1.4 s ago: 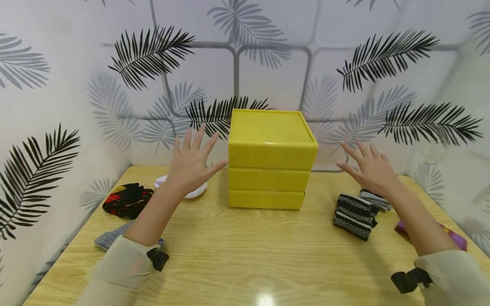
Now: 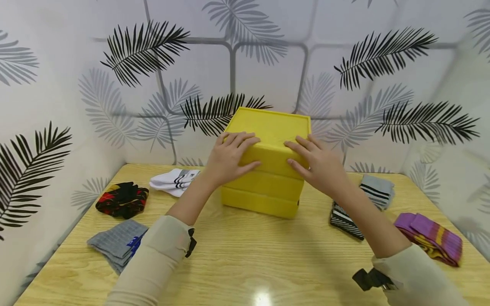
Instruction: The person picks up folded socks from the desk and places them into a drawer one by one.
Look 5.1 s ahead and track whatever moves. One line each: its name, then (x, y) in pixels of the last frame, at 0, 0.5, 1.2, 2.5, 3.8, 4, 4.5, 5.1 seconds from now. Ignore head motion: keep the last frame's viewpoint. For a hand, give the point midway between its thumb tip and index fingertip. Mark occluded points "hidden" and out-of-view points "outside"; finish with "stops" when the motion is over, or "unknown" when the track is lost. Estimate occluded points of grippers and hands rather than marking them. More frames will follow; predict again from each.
yellow three-drawer cabinet: (266, 160) (264, 162) (260, 159) (267, 163) (265, 162) (263, 162) (255, 157) (255, 157)
left hand: (260, 151) (263, 153) (301, 156) (255, 158) (257, 147) (255, 147) (250, 128) (247, 125)
right hand: (285, 153) (289, 145) (293, 133) (296, 153) (284, 149) (282, 149) unknown

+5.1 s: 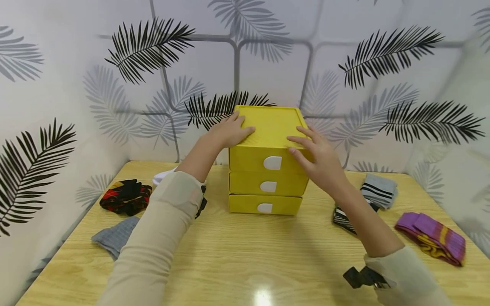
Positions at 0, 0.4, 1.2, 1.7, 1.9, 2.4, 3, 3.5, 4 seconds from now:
yellow drawer with white handle: (272, 163) (272, 163) (270, 163) (272, 171) (273, 175) (275, 185) (279, 200) (282, 212) (279, 219)
right hand: (287, 146) (269, 166) (268, 161) (269, 168) (270, 171) (272, 181) (276, 198) (278, 209) (275, 217)

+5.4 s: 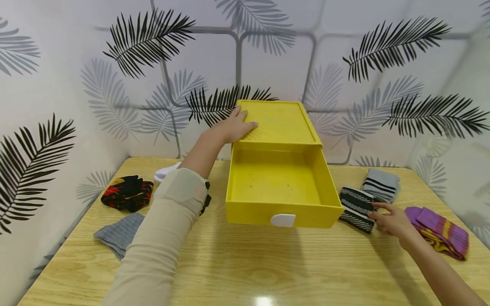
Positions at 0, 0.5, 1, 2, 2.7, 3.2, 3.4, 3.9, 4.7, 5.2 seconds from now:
black and white striped socks: (357, 209) (356, 208) (355, 208) (358, 200) (364, 185) (363, 165) (361, 156) (331, 154) (267, 170) (256, 179)
right hand: (361, 203) (354, 199) (349, 200) (353, 188) (362, 173) (364, 153) (361, 143) (334, 139) (273, 158) (263, 169)

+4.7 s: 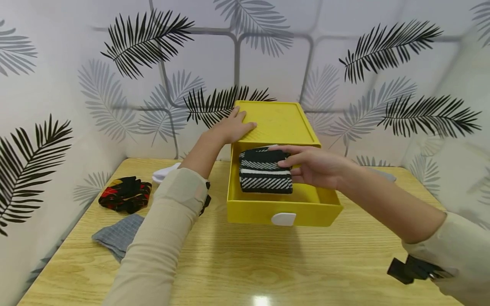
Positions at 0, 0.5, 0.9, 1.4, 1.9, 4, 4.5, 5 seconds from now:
black and white striped socks: (266, 170) (254, 178) stops
purple and yellow striped socks: (430, 220) (430, 220) (430, 220) (430, 220) (430, 220) hidden hidden (411, 228)
right hand: (272, 157) (262, 168) (266, 171) (321, 153) (397, 171) unknown

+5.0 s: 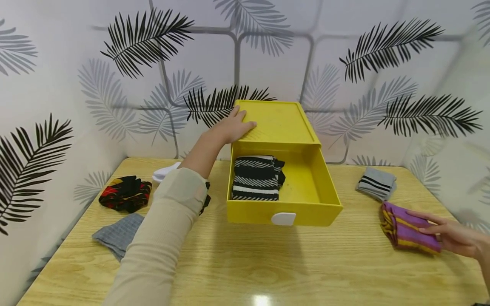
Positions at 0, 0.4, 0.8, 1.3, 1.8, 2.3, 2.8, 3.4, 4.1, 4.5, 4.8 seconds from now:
purple and yellow striped socks: (410, 228) (409, 224) (404, 212) (401, 195) (394, 181) (383, 159) (338, 160) (303, 173) (297, 177) stops
right hand: (402, 215) (402, 210) (398, 199) (395, 183) (390, 168) (383, 146) (340, 146) (303, 157) (296, 167) (311, 154) (298, 187)

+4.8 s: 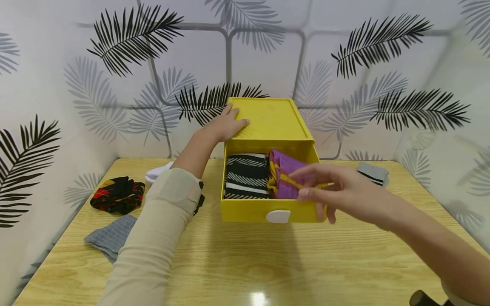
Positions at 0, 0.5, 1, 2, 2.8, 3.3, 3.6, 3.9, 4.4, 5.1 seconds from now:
yellow drawer with white handle: (278, 211) (278, 211) (278, 209) (274, 175) (269, 154) stops
yellow drawer with white handle: hidden hidden hidden (258, 179) (258, 179) (258, 179) (264, 176) (264, 177) (268, 190) (273, 214)
right hand: (291, 185) (262, 224) (269, 211) (264, 174) (259, 154) (256, 178) (258, 177) (258, 177) (261, 189) (266, 213)

